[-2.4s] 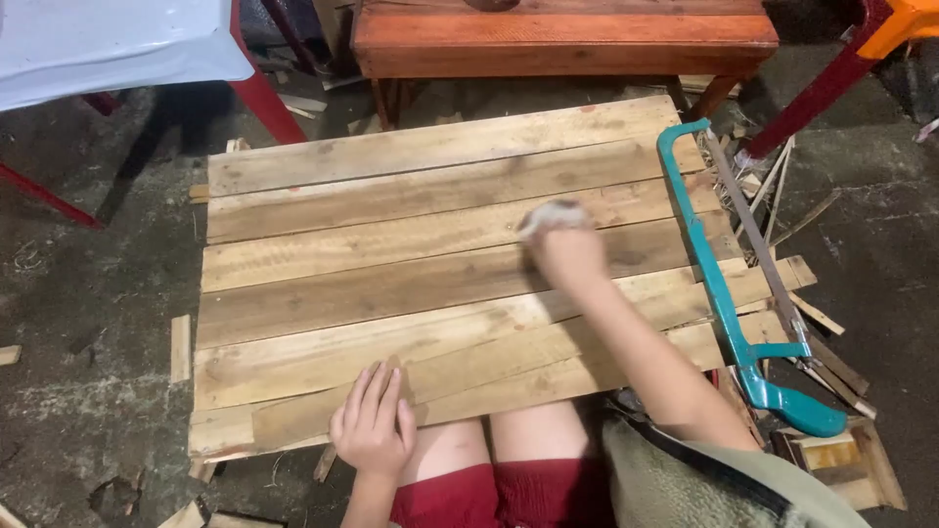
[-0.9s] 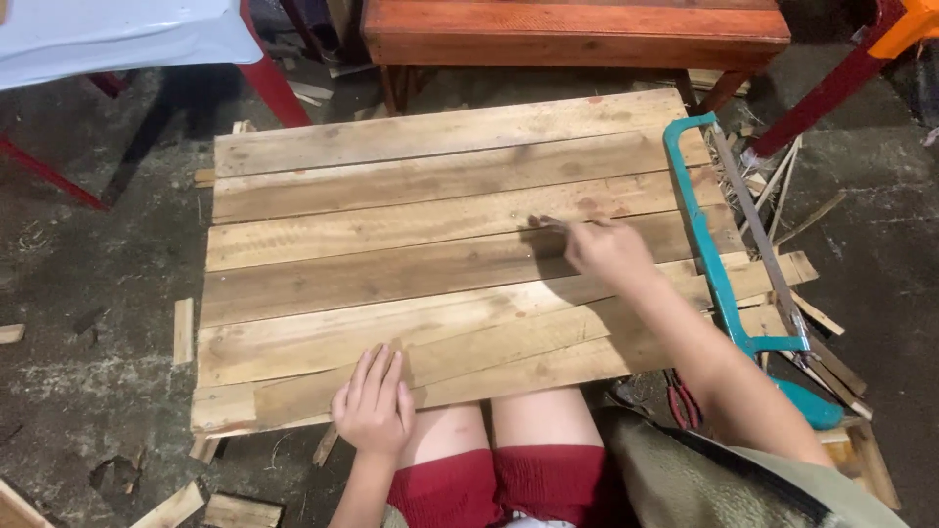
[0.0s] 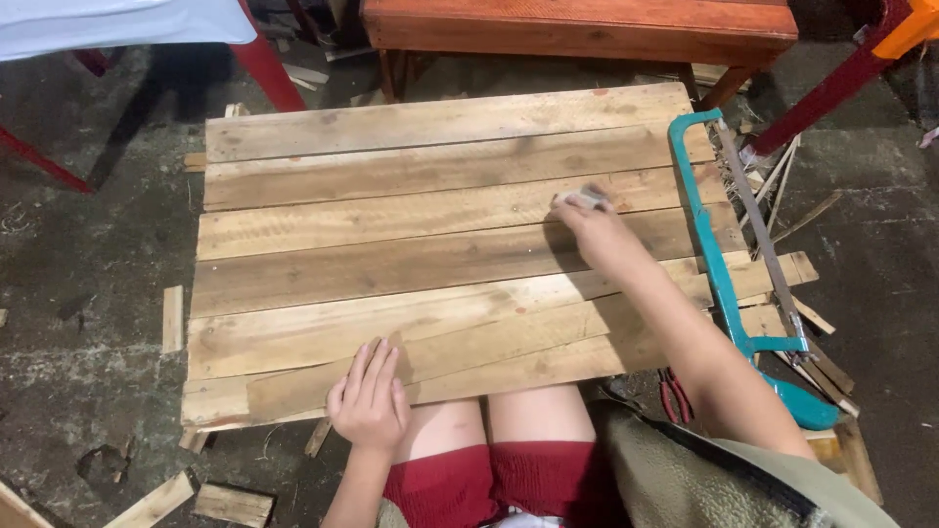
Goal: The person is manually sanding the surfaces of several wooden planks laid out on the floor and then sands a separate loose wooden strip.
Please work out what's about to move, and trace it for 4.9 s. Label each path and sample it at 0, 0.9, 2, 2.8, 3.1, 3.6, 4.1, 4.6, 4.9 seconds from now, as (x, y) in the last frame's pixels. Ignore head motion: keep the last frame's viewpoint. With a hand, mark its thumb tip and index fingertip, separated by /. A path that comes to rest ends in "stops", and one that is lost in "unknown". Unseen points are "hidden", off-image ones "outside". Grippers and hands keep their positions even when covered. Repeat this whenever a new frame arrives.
worn gray sandpaper piece: (585, 199) (579, 201) (540, 205) (561, 204) (628, 187) (615, 172) (566, 138) (572, 134) (573, 134)
right hand: (596, 229)/(554, 213) (577, 227)/(557, 207) (543, 234)/(513, 218) (564, 233)/(535, 188) (604, 178)/(614, 177) (631, 192)/(602, 125) (561, 161)/(545, 110) (564, 163)/(554, 103) (574, 166)/(553, 116)

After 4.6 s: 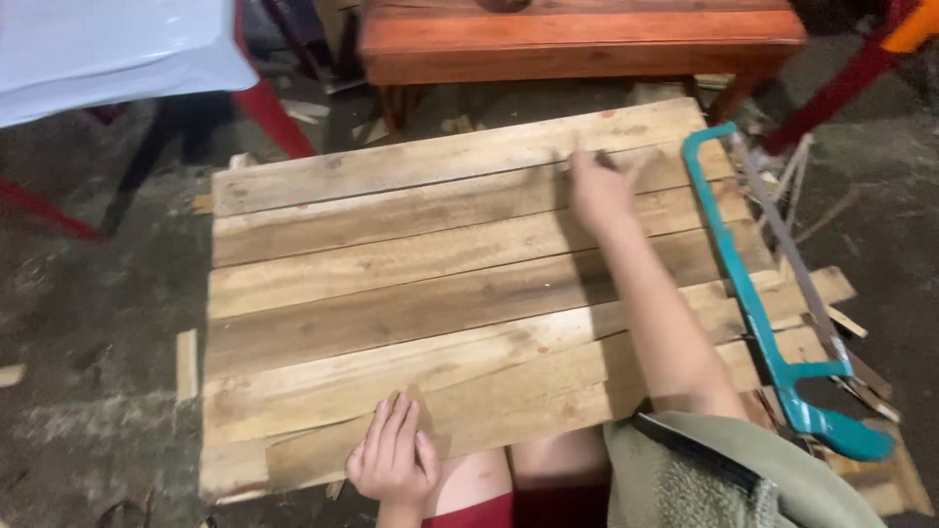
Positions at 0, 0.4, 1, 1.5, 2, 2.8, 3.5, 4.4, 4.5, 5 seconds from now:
worn gray sandpaper piece: (590, 164) (591, 164) (542, 194) (549, 189) (552, 196) (552, 179) (548, 189) (553, 181) (579, 172) (524, 156)
right hand: (583, 194)/(569, 134) (593, 196)/(568, 146) (543, 215)/(520, 185) (565, 208)/(531, 179) (558, 207)/(532, 187) (544, 200)/(529, 188) (560, 211)/(525, 189) (566, 213)/(533, 192) (578, 195)/(551, 186) (525, 155)/(530, 165)

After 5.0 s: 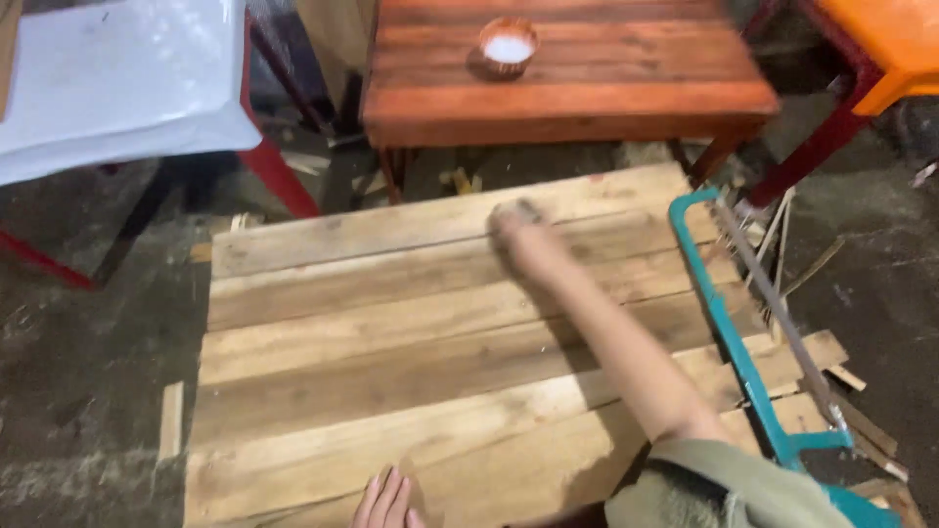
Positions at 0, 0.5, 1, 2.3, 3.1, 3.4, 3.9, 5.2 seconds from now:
worn gray sandpaper piece: (515, 217) (524, 201) (468, 199) (600, 174) (572, 175) (467, 191) (506, 237) (552, 300)
right hand: (516, 216)/(521, 225) (524, 208)/(515, 223) (479, 225)/(453, 216) (582, 184)/(581, 178) (557, 180)/(564, 178) (464, 199)/(457, 218) (496, 252)/(495, 235) (548, 313)/(536, 298)

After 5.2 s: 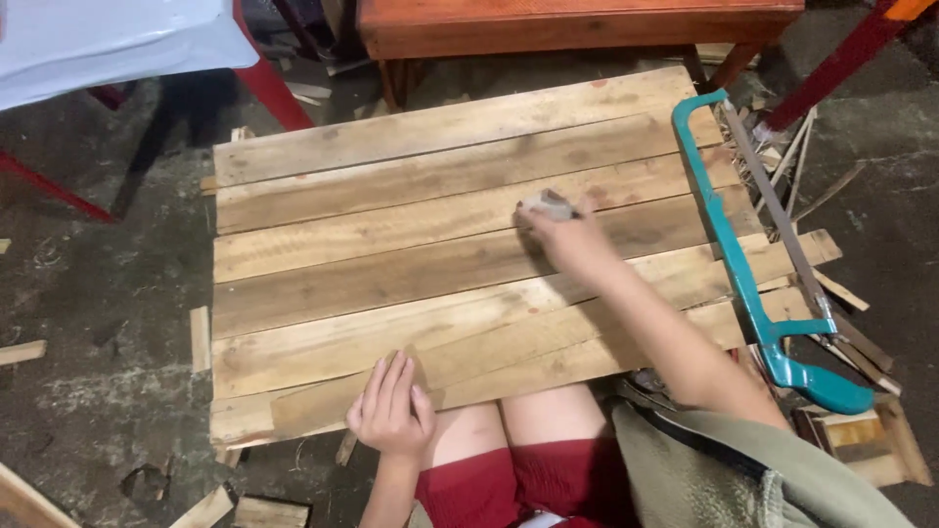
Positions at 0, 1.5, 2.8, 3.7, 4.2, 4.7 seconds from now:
worn gray sandpaper piece: (547, 208) (466, 269) (435, 225) (455, 212) (470, 218) (475, 216)
left hand: (411, 386)/(414, 362) (487, 315)/(470, 258) (445, 230)/(447, 235) (480, 234)/(479, 220) (496, 236)/(495, 226) (493, 233)/(498, 218)
right hand: (544, 219)/(533, 209) (566, 312)/(568, 254) (574, 300)/(574, 256) (573, 302)/(566, 273) (572, 302)/(568, 270) (565, 309)/(562, 271)

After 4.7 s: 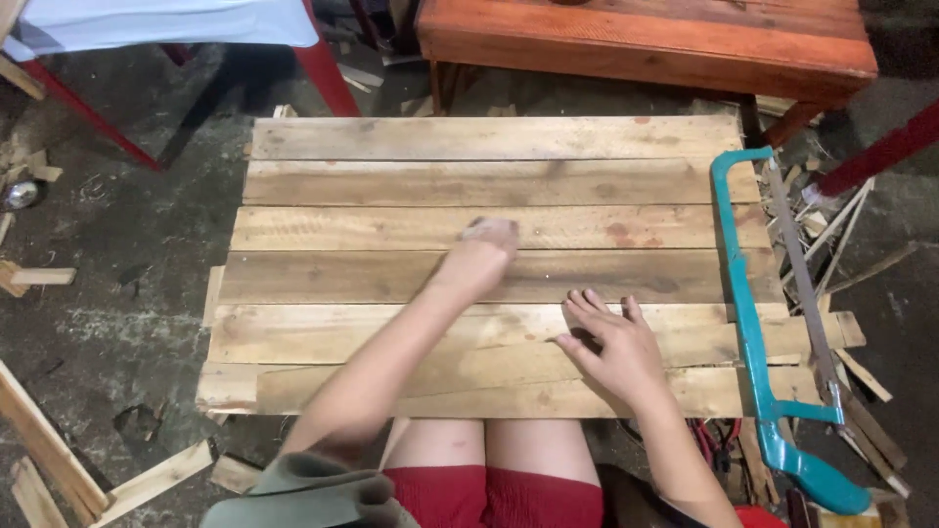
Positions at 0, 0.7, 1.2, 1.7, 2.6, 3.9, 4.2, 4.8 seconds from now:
worn gray sandpaper piece: (487, 232) (411, 234) (391, 237) (413, 234) (372, 242) (251, 239) (322, 241) (440, 268)
left hand: (501, 253)/(510, 238) (445, 249)/(435, 234) (412, 241)/(403, 229) (438, 242)/(434, 246) (374, 251)/(378, 254) (278, 244)/(274, 228) (324, 235)/(328, 241) (454, 306)/(441, 288)

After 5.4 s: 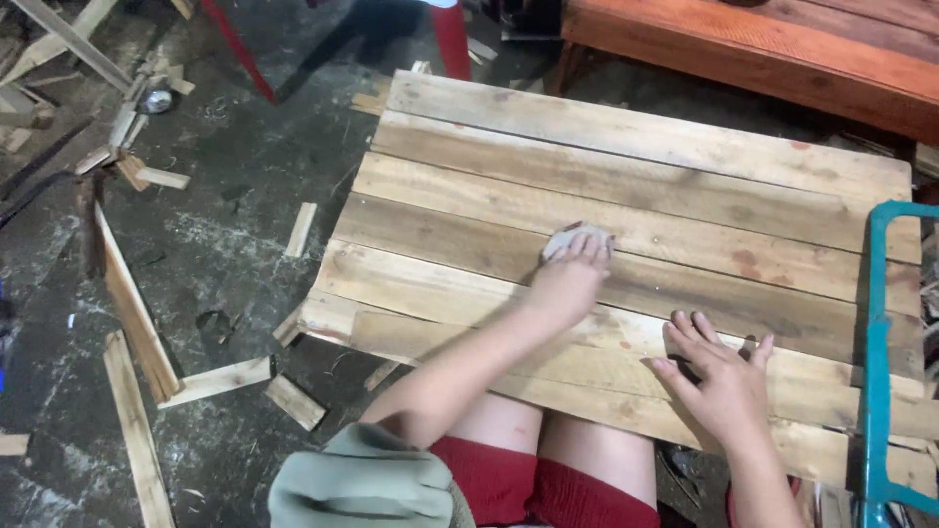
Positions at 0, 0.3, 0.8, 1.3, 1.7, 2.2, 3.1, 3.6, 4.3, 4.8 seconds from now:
worn gray sandpaper piece: (578, 245) (437, 180) (580, 224) (589, 303) (377, 250) (379, 268) (366, 270) (378, 266) (388, 272) (428, 278)
left hand: (577, 251)/(586, 255) (453, 201)/(451, 197) (583, 244)/(584, 250) (592, 323)/(597, 304) (407, 280)/(398, 284) (390, 294)/(396, 293) (383, 300)/(387, 270) (395, 278)/(385, 256) (409, 291)/(406, 264) (424, 291)/(430, 272)
right hand: (648, 364)/(660, 330) (653, 360)/(661, 327) (653, 363)/(664, 328) (656, 363)/(665, 329) (655, 354)/(662, 325) (653, 355)/(659, 332) (656, 355)/(661, 336) (651, 356)/(658, 339) (651, 357)/(657, 335) (635, 387)/(640, 351)

